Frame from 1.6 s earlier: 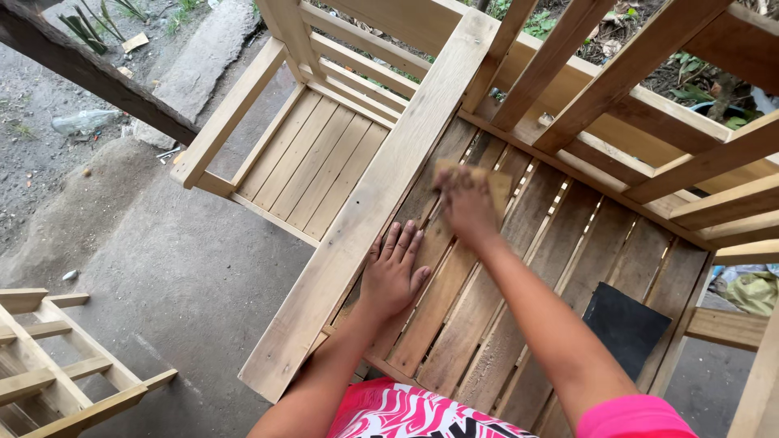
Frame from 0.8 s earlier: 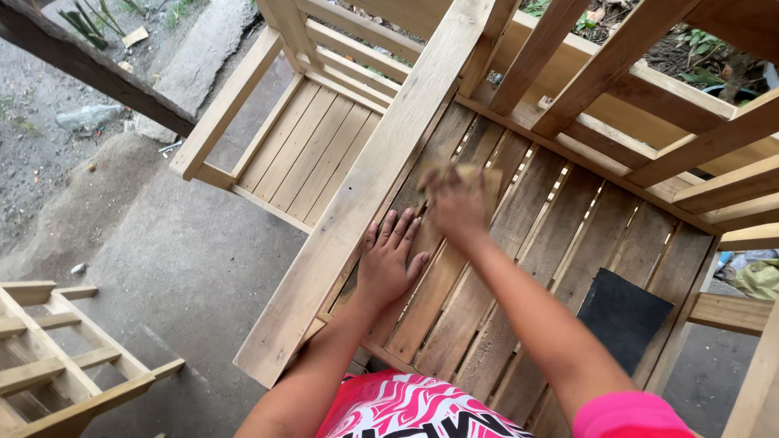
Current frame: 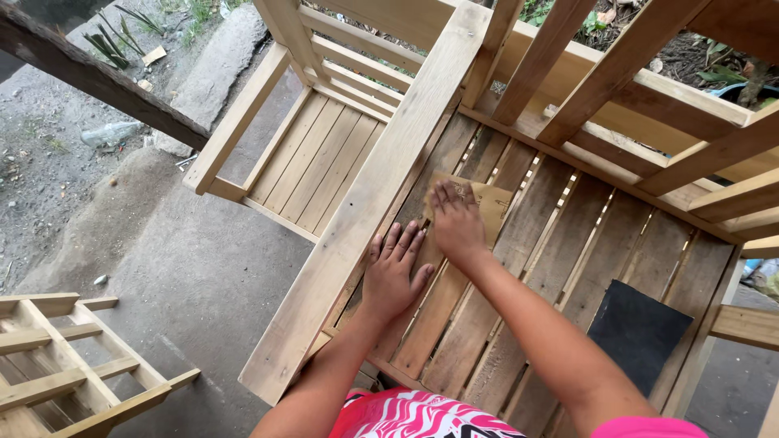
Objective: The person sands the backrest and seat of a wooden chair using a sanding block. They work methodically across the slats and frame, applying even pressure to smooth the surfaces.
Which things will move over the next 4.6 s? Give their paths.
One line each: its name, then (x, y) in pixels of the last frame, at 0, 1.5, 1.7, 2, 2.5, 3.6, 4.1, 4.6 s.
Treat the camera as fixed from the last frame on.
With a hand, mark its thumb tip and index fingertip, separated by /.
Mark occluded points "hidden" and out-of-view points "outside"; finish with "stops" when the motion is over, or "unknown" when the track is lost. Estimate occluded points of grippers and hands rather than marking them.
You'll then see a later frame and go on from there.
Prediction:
tan sandpaper sheet: (470, 207) (490, 154) (484, 181) (473, 175) (466, 202) (463, 211) (474, 179) (474, 148)
right hand: (436, 209)/(432, 183) (454, 156)/(457, 135) (448, 170)/(452, 146) (439, 166)/(445, 146) (431, 197)/(433, 174) (434, 206)/(437, 181) (445, 163)/(448, 144) (439, 135)/(443, 130)

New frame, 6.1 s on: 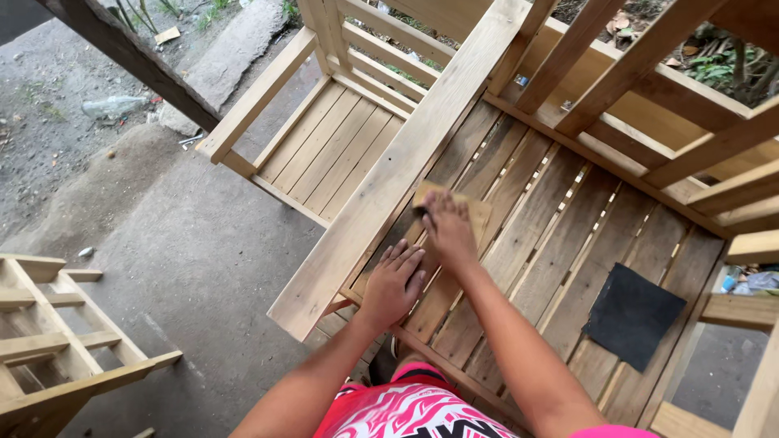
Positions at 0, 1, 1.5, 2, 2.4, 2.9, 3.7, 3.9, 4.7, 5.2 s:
tan sandpaper sheet: (453, 213) (436, 220) (426, 230) (429, 231) (432, 232) (432, 229) (432, 213) (450, 178) (437, 210) (443, 190)
left hand: (420, 273)/(419, 250) (422, 241)/(433, 211) (406, 246)/(413, 213) (409, 246)/(415, 213) (411, 248)/(416, 216) (414, 244)/(420, 210) (414, 221)/(423, 195) (431, 184)/(441, 160) (420, 214)/(428, 192) (424, 197)/(437, 178)
right hand: (422, 217)/(424, 194) (454, 213)/(453, 198) (445, 220)/(444, 187) (444, 220)/(445, 192) (444, 223)/(447, 193) (448, 237)/(442, 203) (438, 231)/(451, 194) (441, 227)/(452, 195) (443, 221)/(458, 179) (457, 217)/(467, 190)

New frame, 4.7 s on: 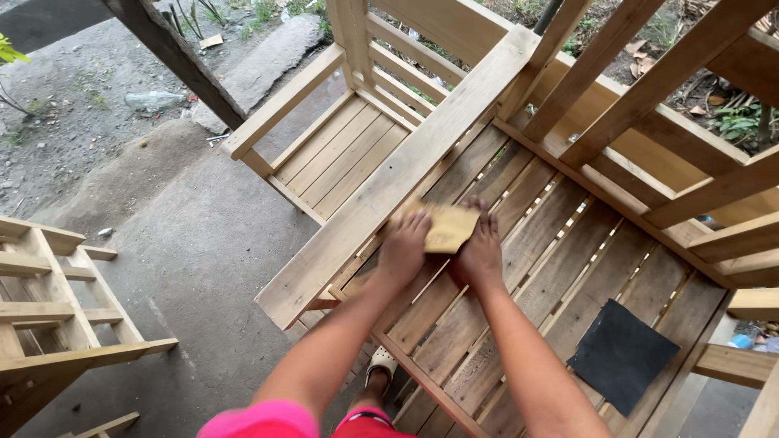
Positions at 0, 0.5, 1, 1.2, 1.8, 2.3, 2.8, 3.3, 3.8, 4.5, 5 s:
tan sandpaper sheet: (438, 227) (447, 208) (461, 185) (458, 200) (461, 211) (479, 203) (492, 185) (502, 171) (511, 164) (505, 161) (512, 158)
left hand: (421, 229)/(431, 208) (427, 213)/(442, 196) (438, 196)/(458, 179) (435, 206)/(455, 185) (438, 216)/(457, 196) (454, 213)/(470, 192) (470, 195)/(483, 174) (483, 184)/(495, 161) (490, 176)/(495, 164) (484, 180)/(503, 154) (489, 175)/(505, 154)
right hand: (443, 239)/(462, 199) (457, 237)/(471, 212) (460, 241)/(477, 208) (463, 242)/(476, 209) (463, 243)/(479, 215) (460, 248)/(480, 219) (462, 247)/(485, 216) (460, 248)/(486, 216) (458, 245)/(486, 211) (478, 239)/(504, 214) (478, 239)/(502, 213)

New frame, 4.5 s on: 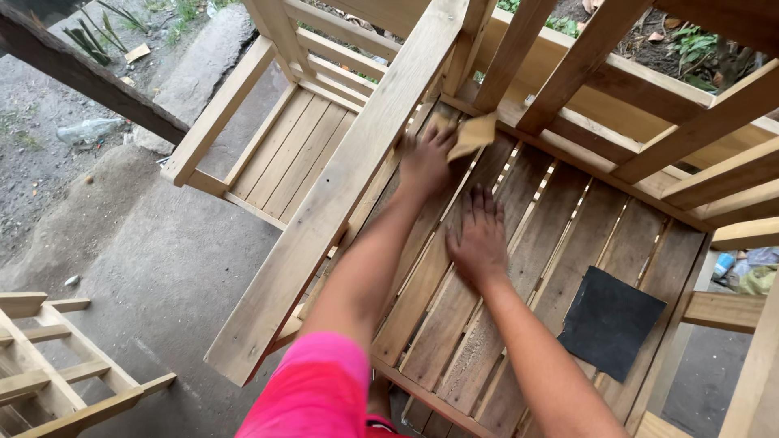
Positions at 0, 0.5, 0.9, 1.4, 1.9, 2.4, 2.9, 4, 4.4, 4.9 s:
tan sandpaper sheet: (463, 134) (469, 129) (469, 127) (471, 134) (468, 128) (467, 132) (449, 165) (430, 199) (434, 194) (433, 190)
left hand: (444, 158)/(459, 126) (448, 152)/(461, 126) (459, 154)/(463, 122) (446, 150)/(456, 138) (449, 153)/(461, 126) (453, 153)/(462, 122) (429, 187)/(439, 158) (414, 213)/(421, 186) stops
right hand: (449, 222)/(472, 190) (449, 222)/(469, 190) (449, 223)/(471, 188) (449, 222)/(469, 190) (449, 223)/(469, 190) (451, 224)/(470, 192) (450, 214)/(470, 180) (428, 243)/(442, 206) (429, 242)/(443, 208) (427, 239)/(442, 201)

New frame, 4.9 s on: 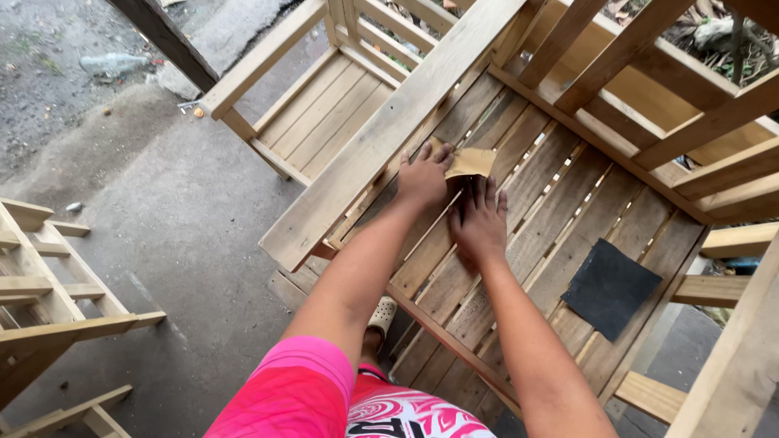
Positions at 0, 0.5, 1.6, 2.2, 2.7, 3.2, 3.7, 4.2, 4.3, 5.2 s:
tan sandpaper sheet: (461, 161) (463, 163) (436, 196) (484, 136) (451, 178) (465, 164) (410, 232) (427, 206) (398, 242) (390, 256)
left hand: (440, 176)/(452, 154) (441, 176)/(453, 152) (414, 211)/(432, 183) (472, 149)/(481, 121) (432, 191)/(448, 162) (451, 175)/(461, 144) (388, 245)/(404, 215) (404, 226)/(417, 198) (382, 252)/(393, 226) (373, 259)/(386, 234)
right hand: (450, 203)/(469, 171) (450, 203)/(469, 171) (449, 211)/(463, 180) (446, 215)/(464, 186) (444, 220)/(461, 190) (446, 216)/(464, 188) (453, 211)/(466, 183) (455, 206)/(463, 179) (452, 207)/(464, 179) (443, 213)/(459, 183)

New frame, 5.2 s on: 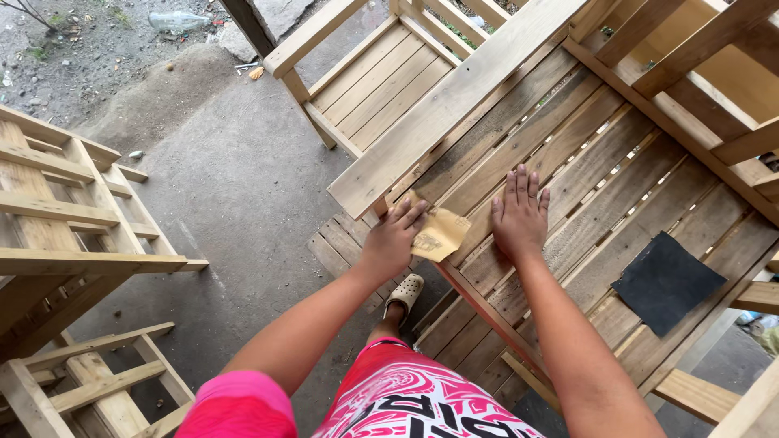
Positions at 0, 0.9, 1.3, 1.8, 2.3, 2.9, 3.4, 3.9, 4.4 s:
tan sandpaper sheet: (433, 229) (436, 222) (462, 196) (495, 163) (477, 183) (444, 217) stops
left hand: (417, 229)/(433, 206) (415, 221)/(433, 204) (437, 201)/(454, 185) (469, 170)/(488, 156) (448, 195)/(467, 175) (419, 219)/(428, 217) (418, 227)/(425, 225) (420, 223)/(441, 198) (424, 220)/(438, 204)
right hand: (494, 190)/(514, 163) (484, 200)/(501, 169) (487, 200)/(502, 170) (484, 200)/(504, 173) (488, 198)/(502, 166) (483, 199)/(502, 169) (484, 200)/(501, 170) (478, 213)/(491, 180) (477, 215)/(489, 181)

